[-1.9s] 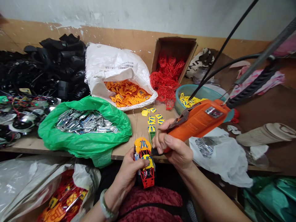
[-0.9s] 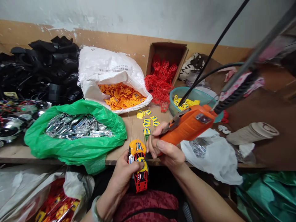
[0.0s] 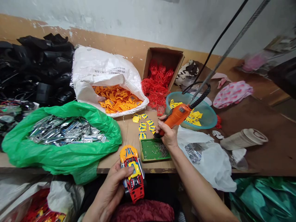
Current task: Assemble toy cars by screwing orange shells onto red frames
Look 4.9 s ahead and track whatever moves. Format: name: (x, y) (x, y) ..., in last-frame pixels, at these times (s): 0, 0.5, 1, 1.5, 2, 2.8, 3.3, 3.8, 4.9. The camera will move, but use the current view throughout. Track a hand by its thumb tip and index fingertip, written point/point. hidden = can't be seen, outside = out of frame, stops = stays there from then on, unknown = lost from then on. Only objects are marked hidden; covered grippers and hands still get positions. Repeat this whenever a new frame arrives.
orange electric screwdriver: (175, 118) (174, 118) (181, 117) (183, 125) (180, 125) (202, 130) (194, 134) (191, 138) (189, 130)
toy car with yellow roof: (132, 173) (133, 171) (132, 168) (134, 166) (133, 166) (136, 168) stops
left hand: (136, 167)/(135, 159) (136, 165)/(135, 157) (136, 161)/(134, 153) (138, 160)/(135, 152) (138, 160)/(135, 153) (140, 161)/(137, 154) (140, 163)/(136, 153) (140, 163)/(135, 156) (143, 163)/(138, 155)
right hand: (159, 122)/(161, 119) (158, 122)/(160, 119) (163, 120)/(165, 117) (164, 129)/(167, 126) (162, 129)/(165, 126) (173, 140)/(171, 132) (163, 147)/(164, 146) (160, 152)/(158, 145) (169, 135)/(171, 130)

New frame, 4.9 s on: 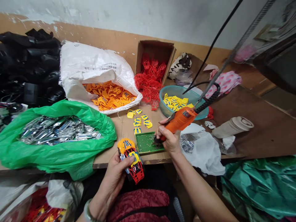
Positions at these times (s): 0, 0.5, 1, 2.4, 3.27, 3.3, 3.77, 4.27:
orange electric screwdriver: (179, 121) (175, 120) (174, 121) (178, 127) (178, 135) (176, 132) (166, 104) hidden
toy car with yellow roof: (131, 160) (132, 160) (132, 160) (131, 161) (131, 162) (131, 161) (123, 162) (109, 177)
left hand: (136, 156)/(132, 148) (136, 156)/(132, 148) (134, 154)/(132, 149) (134, 154)/(132, 148) (135, 156)/(132, 149) (135, 156)/(132, 148) (112, 150)/(121, 146) (95, 177)/(106, 175)
right hand: (160, 127)/(162, 123) (158, 125)/(159, 122) (157, 126)/(158, 123) (147, 142)/(145, 135) (143, 149)/(145, 142) (144, 148)/(145, 141) (153, 126)/(161, 114) (109, 188)/(111, 161)

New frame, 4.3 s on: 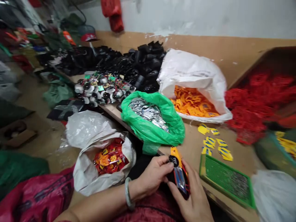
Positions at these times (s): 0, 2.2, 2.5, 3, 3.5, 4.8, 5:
black toy car chassis: hidden (193, 152) (199, 144) (202, 141) (200, 142) (197, 142) (197, 141)
red lattice car frame: hidden (240, 114) (206, 137) (211, 144) (205, 141) (202, 139) (199, 140)
left hand: (178, 164)/(180, 169) (188, 140)/(189, 141) (200, 136)/(198, 139) (205, 139)/(203, 143) (205, 138)/(206, 140) (200, 131)/(197, 131) (202, 132)/(198, 133)
right hand: (170, 179)/(178, 159) (244, 118)/(240, 107) (205, 139)/(201, 131) (203, 145)/(208, 131) (202, 152)/(211, 136) (207, 153)/(208, 145) (202, 155)/(206, 145)

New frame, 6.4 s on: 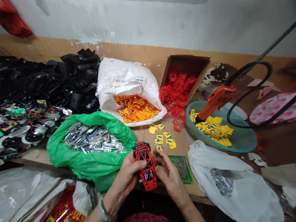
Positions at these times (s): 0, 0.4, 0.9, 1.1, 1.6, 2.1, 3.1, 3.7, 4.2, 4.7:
black toy car chassis: (145, 166) (138, 170) (139, 166) (138, 168) (138, 174) (145, 181) (149, 196) (150, 182) (144, 199) (145, 188)
red lattice car frame: (146, 167) (139, 169) (139, 166) (139, 169) (139, 175) (146, 183) (138, 198) (138, 177) (135, 197) (145, 190)
orange hood shell: hidden hidden hidden hidden (139, 126) (148, 155) (152, 170) (155, 161) (149, 171) (147, 167)
left hand: (148, 162)/(147, 153) (141, 166)/(139, 155) (143, 170)/(140, 156) unknown
right hand: (156, 166)/(153, 151) (145, 169)/(141, 158) (141, 117)/(139, 114) (135, 113)/(137, 110) (139, 124)/(144, 121) (149, 153)/(152, 149) (150, 169)/(148, 167) (153, 164)/(151, 163) (148, 171)/(145, 168) (155, 161)/(148, 157)

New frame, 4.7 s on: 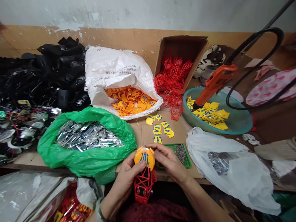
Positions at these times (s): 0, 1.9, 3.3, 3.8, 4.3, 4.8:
orange electric screwdriver: (214, 85) (218, 89) (208, 129) (203, 127) (219, 125) (197, 123)
black toy car chassis: (144, 178) (150, 174) stops
red lattice car frame: (144, 181) (150, 177) stops
orange hood shell: (145, 158) (150, 154) stops
left hand: (147, 161)/(147, 152) (151, 157)/(149, 153) (152, 152)/(151, 150) stops
right hand: (152, 151)/(145, 148) (200, 98)/(211, 89) (185, 129)/(187, 126) (182, 129)/(185, 125) (191, 126)/(193, 123) (173, 128)/(173, 122)

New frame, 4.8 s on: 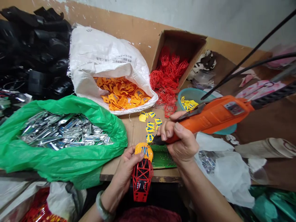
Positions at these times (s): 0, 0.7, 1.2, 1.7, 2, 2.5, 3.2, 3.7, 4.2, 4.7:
orange electric screwdriver: (210, 117) (196, 119) (196, 125) (199, 126) (197, 126) (196, 126) (198, 127) (199, 129) (198, 130) (238, 132)
right hand: (176, 124)/(174, 117) (164, 127)/(165, 121) (159, 133)/(161, 128) (175, 127)/(178, 124) (175, 127)/(177, 124) (173, 127)/(175, 124) (175, 130)/(177, 126) (176, 131)/(177, 127) (174, 131)/(176, 128) (196, 134)/(193, 127)

